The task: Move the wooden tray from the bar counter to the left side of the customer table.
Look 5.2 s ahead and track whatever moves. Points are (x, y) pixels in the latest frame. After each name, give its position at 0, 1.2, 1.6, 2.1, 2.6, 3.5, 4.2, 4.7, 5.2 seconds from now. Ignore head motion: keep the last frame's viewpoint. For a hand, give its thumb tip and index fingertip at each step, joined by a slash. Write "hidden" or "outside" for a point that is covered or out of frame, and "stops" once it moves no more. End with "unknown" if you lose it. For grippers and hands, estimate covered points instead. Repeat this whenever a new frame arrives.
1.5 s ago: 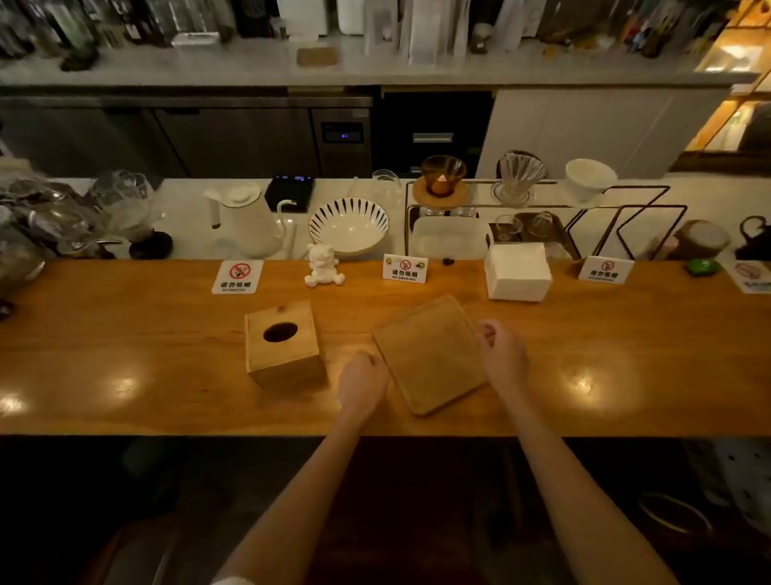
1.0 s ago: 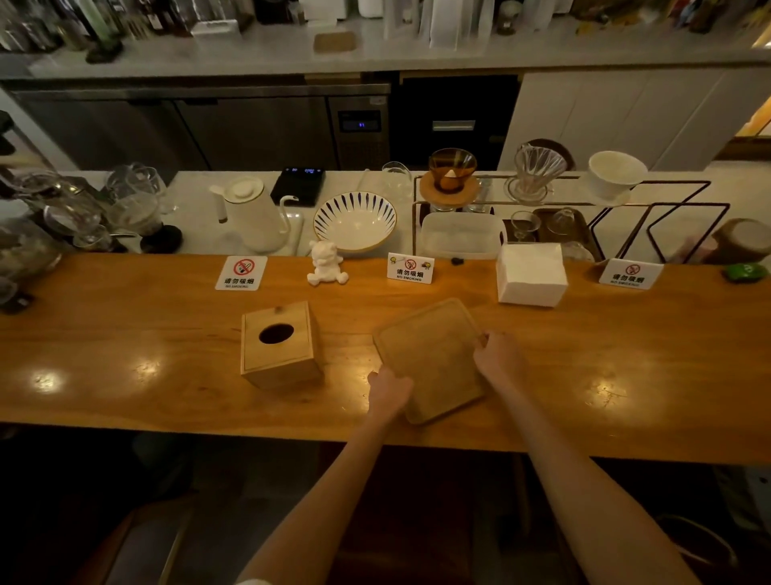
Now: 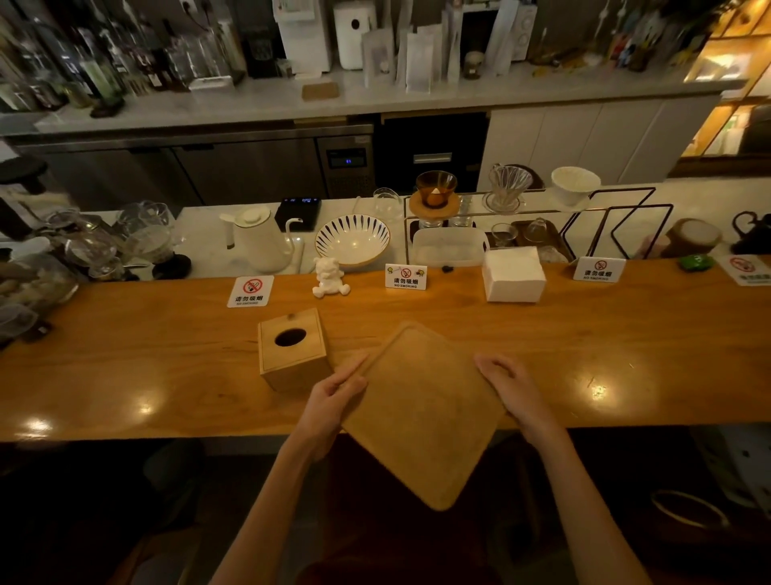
square wooden tray: (423, 413) outside hidden hidden hidden outside outside outside outside
left hand: (365, 376)/(368, 354) outside unknown

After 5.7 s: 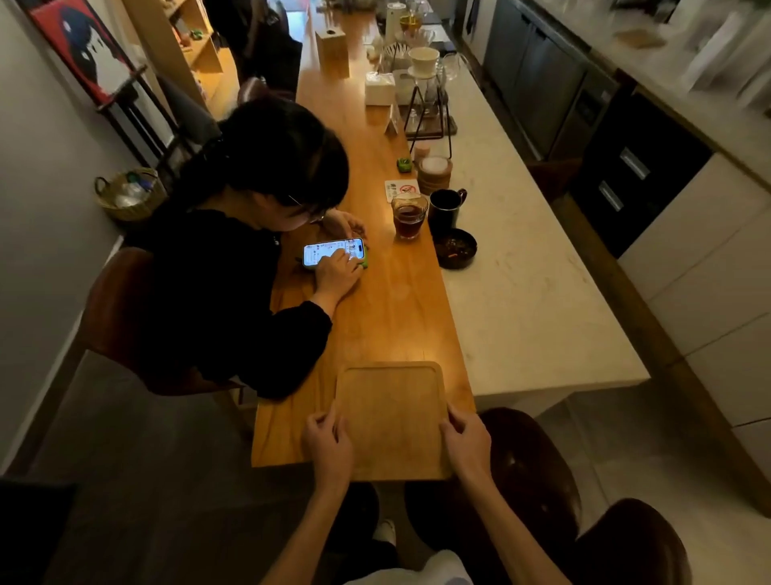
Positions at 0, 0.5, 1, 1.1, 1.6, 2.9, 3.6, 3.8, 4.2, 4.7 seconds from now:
square wooden tray: (392, 420) (378, 412) (378, 411) (377, 411) (376, 398) stops
left hand: (343, 420)/(333, 402) (330, 420)/(320, 396) (357, 473)/(337, 419) (352, 476)/(335, 419) (344, 459)/(332, 415) (341, 453)/(329, 423) (333, 457)/(326, 423) (329, 456)/(324, 429) (337, 461)/(326, 418) (349, 279)/(345, 283)
right hand: (444, 418)/(450, 402) (425, 408)/(433, 388) (416, 469)/(425, 413) (418, 468)/(425, 413) (417, 456)/(424, 406) (415, 453)/(423, 407) (424, 456)/(426, 415) (426, 460)/(426, 421) (418, 454)/(429, 415) (437, 423)/(444, 413)

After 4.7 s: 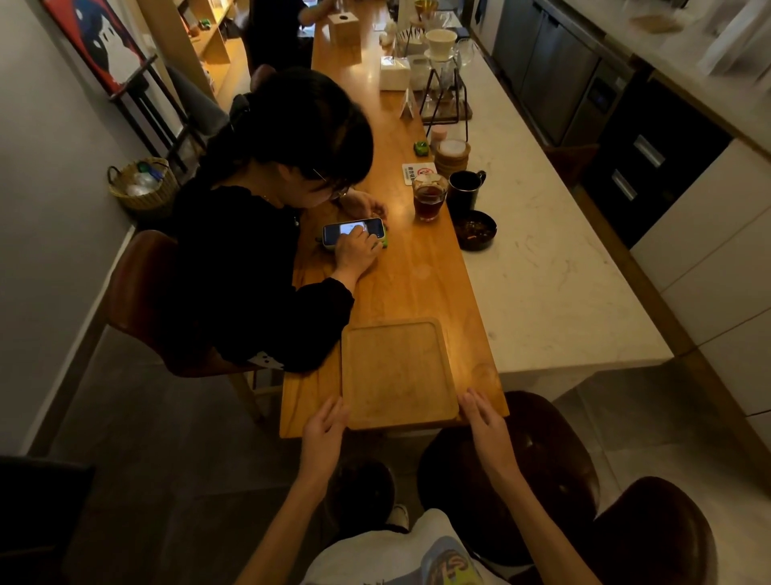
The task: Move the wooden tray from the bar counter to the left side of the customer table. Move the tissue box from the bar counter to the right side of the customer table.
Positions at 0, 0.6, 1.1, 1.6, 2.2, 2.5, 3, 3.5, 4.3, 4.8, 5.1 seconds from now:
left hand: (371, 258)/(366, 263) (380, 436)/(369, 394) (291, 437)/(288, 453) outside outside outside (22, 45)/(33, 59) (126, 13)/(132, 25) (260, 6)/(258, 13) outside/(317, 1) (343, 7)/(341, 20)
right hand: (466, 396)/(469, 387) (440, 432)/(442, 400) (385, 404)/(391, 418) outside outside outside (45, 38)/(70, 36) (154, 25)/(166, 36) (265, 15)/(271, 27) (327, 13)/(325, 22) (344, 10)/(348, 27)

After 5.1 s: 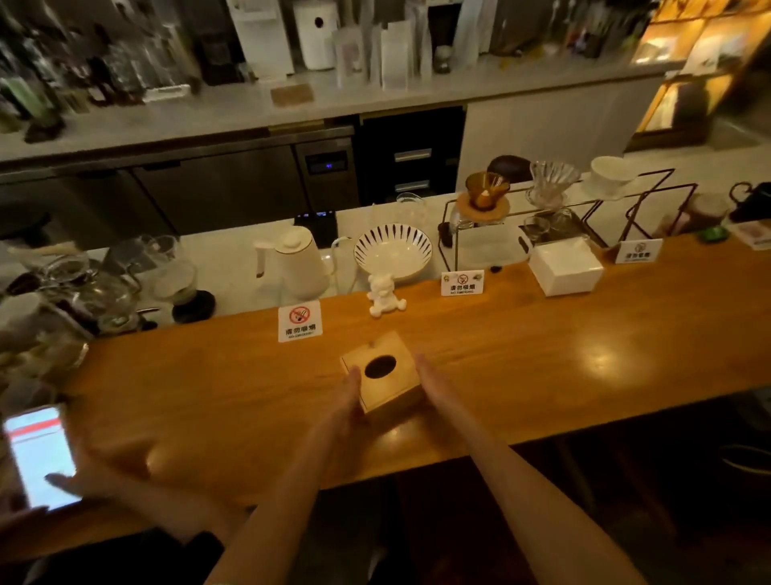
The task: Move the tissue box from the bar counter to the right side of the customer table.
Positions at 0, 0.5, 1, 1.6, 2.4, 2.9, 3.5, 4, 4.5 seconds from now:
wooden tissue box: (384, 378) (390, 373) (564, 492) outside outside outside outside outside outside
left hand: (359, 364)/(370, 381) (373, 355)/(351, 357) (586, 453)/(571, 444) outside outside unknown
right hand: (415, 346)/(405, 361) (413, 354)/(411, 362) (619, 469)/(591, 456) unknown

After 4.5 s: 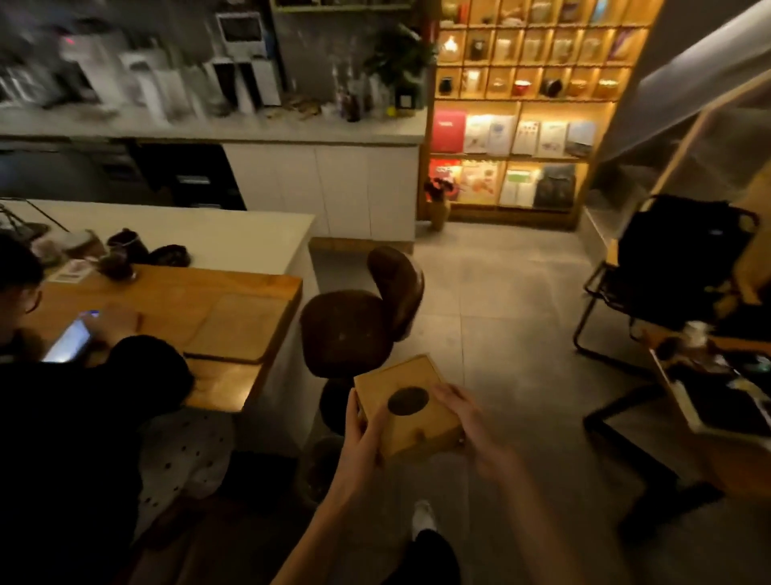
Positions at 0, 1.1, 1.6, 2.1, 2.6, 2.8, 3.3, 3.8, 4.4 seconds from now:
wooden tissue box: (408, 409) (302, 246) (278, 263) (274, 286) (272, 268) (271, 270) (271, 271) (271, 281) (272, 283)
left hand: (391, 401)/(364, 378) (304, 242)/(285, 245) unknown
right hand: (430, 386)/(432, 386) (299, 229)/(298, 247) (275, 237)/(278, 258) (270, 238)/(272, 260) (268, 243)/(271, 264) (271, 251)/(273, 266) (269, 251)/(270, 268) (305, 280)/(280, 268) (299, 279)/(279, 272)

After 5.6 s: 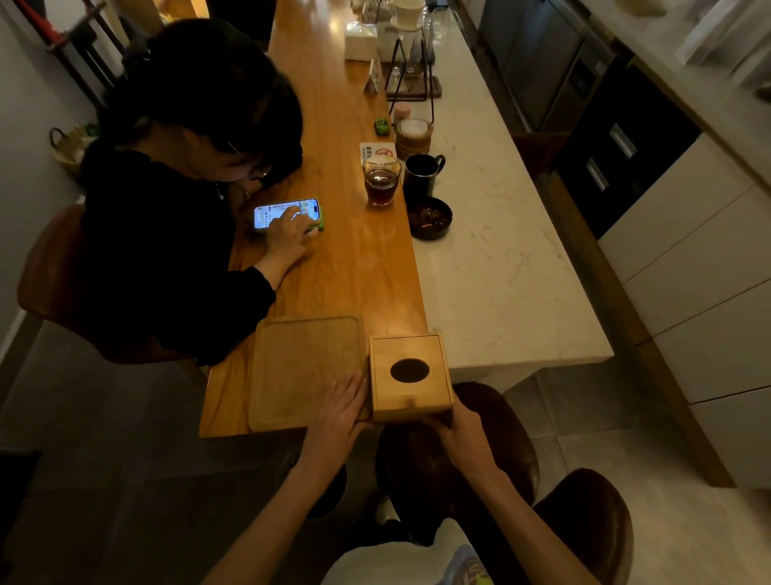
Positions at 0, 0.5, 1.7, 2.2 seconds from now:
left hand: (367, 428)/(365, 380) (365, 428)/(367, 385) (387, 396)/(382, 371) (389, 416)/(383, 374)
right hand: (428, 417)/(431, 385) (429, 417)/(430, 387) (465, 365)/(430, 382) (433, 412)/(437, 367)

